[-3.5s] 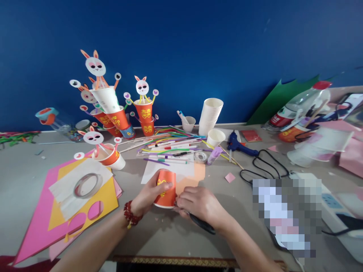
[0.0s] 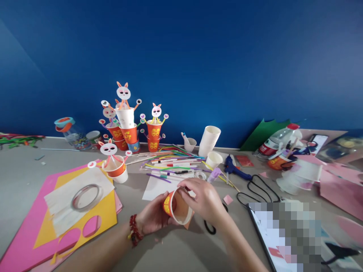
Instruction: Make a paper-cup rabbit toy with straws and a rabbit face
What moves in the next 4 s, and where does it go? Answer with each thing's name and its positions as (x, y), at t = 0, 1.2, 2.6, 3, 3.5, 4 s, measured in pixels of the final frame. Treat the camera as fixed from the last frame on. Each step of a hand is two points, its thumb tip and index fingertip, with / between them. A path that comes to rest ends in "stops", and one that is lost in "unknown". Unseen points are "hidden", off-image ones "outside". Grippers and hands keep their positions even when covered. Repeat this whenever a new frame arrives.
orange paper cup: (178, 206) (179, 207) (174, 195) (174, 193) (175, 194) (171, 189)
left hand: (170, 192)/(179, 199) (171, 193)/(181, 200) (166, 188)/(181, 195) (174, 208)/(173, 185) (175, 208)/(176, 189) (174, 200)/(169, 181)
right hand: (183, 189)/(178, 191) (185, 191)/(185, 195) (177, 216)/(175, 173) (175, 210)/(173, 174) (174, 204)/(175, 179) (173, 195)/(174, 170)

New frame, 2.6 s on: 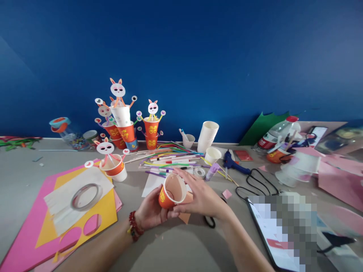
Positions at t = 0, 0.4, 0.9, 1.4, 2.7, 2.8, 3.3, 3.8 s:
orange paper cup: (172, 192) (172, 189) (173, 191) (169, 185) (166, 183) (166, 184) (169, 189) (157, 185)
left hand: (165, 185)/(180, 191) (172, 204)/(172, 181) (174, 204)/(175, 186) (173, 196)/(167, 178) (170, 193)/(161, 176) (171, 195)/(160, 174) (168, 197)/(166, 178) (161, 193)/(155, 176)
right hand: (175, 212)/(173, 169) (173, 206)/(171, 171) (172, 201)/(173, 176) (172, 192)/(172, 167) (185, 196)/(182, 193) (185, 197)/(182, 194) (185, 197)/(182, 191) (186, 197)/(182, 196)

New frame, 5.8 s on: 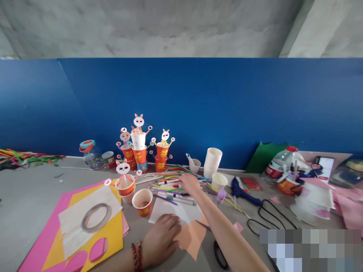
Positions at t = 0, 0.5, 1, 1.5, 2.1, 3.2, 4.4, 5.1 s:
white translucent straw: hidden hidden (179, 172) (212, 241) (204, 216) (205, 215) (190, 229) (169, 230)
left hand: (178, 244)/(185, 232) (177, 244)/(184, 231) (177, 239)/(184, 231) (168, 200)/(174, 205) (179, 220)/(178, 230) (181, 232)/(183, 234) (193, 229)/(196, 244) (182, 204)/(180, 209)
right hand: (178, 183)/(178, 178) (177, 184)/(177, 178) (179, 172)/(178, 174) (197, 229)/(195, 227) (214, 211)/(207, 213) (215, 207)/(212, 212) (193, 210)/(192, 219) (185, 189)/(182, 189)

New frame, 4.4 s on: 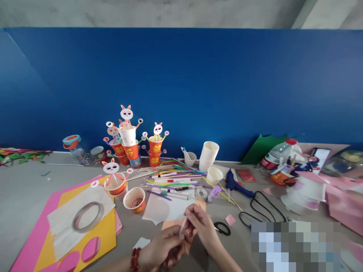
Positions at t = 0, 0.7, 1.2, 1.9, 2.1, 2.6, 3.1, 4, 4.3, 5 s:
white translucent straw: (183, 228) (162, 229) (161, 209) (157, 205) (157, 210) (159, 210) (159, 211) (157, 208) stops
green straw: hidden hidden (175, 188) (170, 198) (167, 199) (167, 197) (166, 197) (166, 196) (168, 197) (171, 201)
left hand: (186, 230)/(188, 242) (176, 203)/(174, 207) (171, 187)/(172, 184) (169, 196)/(169, 198) (168, 198)/(168, 199) (168, 197)/(169, 197) (170, 199)/(170, 197) (172, 198)/(171, 199) (174, 199)/(173, 203) (174, 201)/(173, 205)
right hand: (187, 210)/(186, 217) (180, 184)/(177, 184) (176, 188)/(176, 187) (175, 203)/(175, 214) (175, 205)/(174, 216) (177, 204)/(178, 217) (175, 205)/(175, 216) (181, 206)/(178, 209) (181, 207)/(180, 214) (183, 209)/(182, 215)

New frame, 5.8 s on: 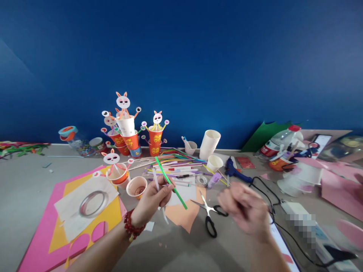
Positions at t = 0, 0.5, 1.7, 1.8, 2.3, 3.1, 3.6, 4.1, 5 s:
white translucent straw: (159, 194) (162, 196) (158, 208) (156, 205) (152, 195) (148, 188) (158, 204) (166, 213) (168, 215)
green straw: (171, 186) (173, 187) (166, 211) (165, 210) (164, 197) (162, 190) (169, 203) (174, 207) (176, 212)
green straw: hidden hidden (174, 151) (174, 150) (190, 186) (181, 198) (185, 198) (180, 209) (178, 211)
left hand: (172, 183)/(174, 187) (176, 186)/(177, 189) (169, 197)/(172, 202) (168, 195)/(171, 200) (166, 187)/(170, 184) (164, 179)/(168, 182) (171, 189)/(178, 193) (178, 193)/(182, 196) (175, 192)/(183, 194)
right hand: (240, 204)/(245, 224) (230, 230)/(225, 225) (179, 155)/(180, 156) (180, 154)/(180, 155) (193, 189)/(194, 187) (197, 207)/(193, 204) (183, 199)/(183, 203) (177, 207)/(183, 213) (176, 204)/(182, 211)

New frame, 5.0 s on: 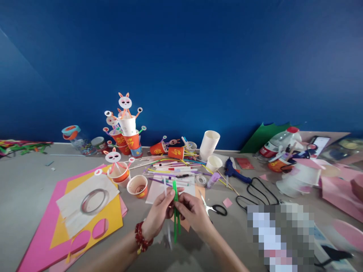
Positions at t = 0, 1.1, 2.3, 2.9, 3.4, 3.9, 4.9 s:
black-handled scissors: (209, 209) (209, 209) (209, 210) (210, 213) (214, 214) (196, 217) (199, 220)
white translucent straw: (167, 212) (166, 209) (163, 205) (164, 208) (162, 209) (158, 225) (160, 223)
green straw: (175, 209) (174, 212) (171, 217) (170, 219) (166, 224) (164, 235) (166, 234)
green straw: (178, 209) (177, 211) (174, 214) (173, 216) (169, 221) (167, 233) (168, 232)
left hand: (175, 190)/(182, 192) (175, 190)/(181, 192) (175, 192)/(178, 199) (178, 194)/(180, 202) (180, 202)/(180, 212) (183, 215)/(183, 227) (185, 214)/(185, 227)
right hand: (175, 201)/(181, 209) (173, 203)/(180, 211) (209, 207)/(213, 210) (220, 219)/(218, 217) (219, 220)/(219, 220) (198, 228)/(201, 229) (197, 230)/(209, 231)

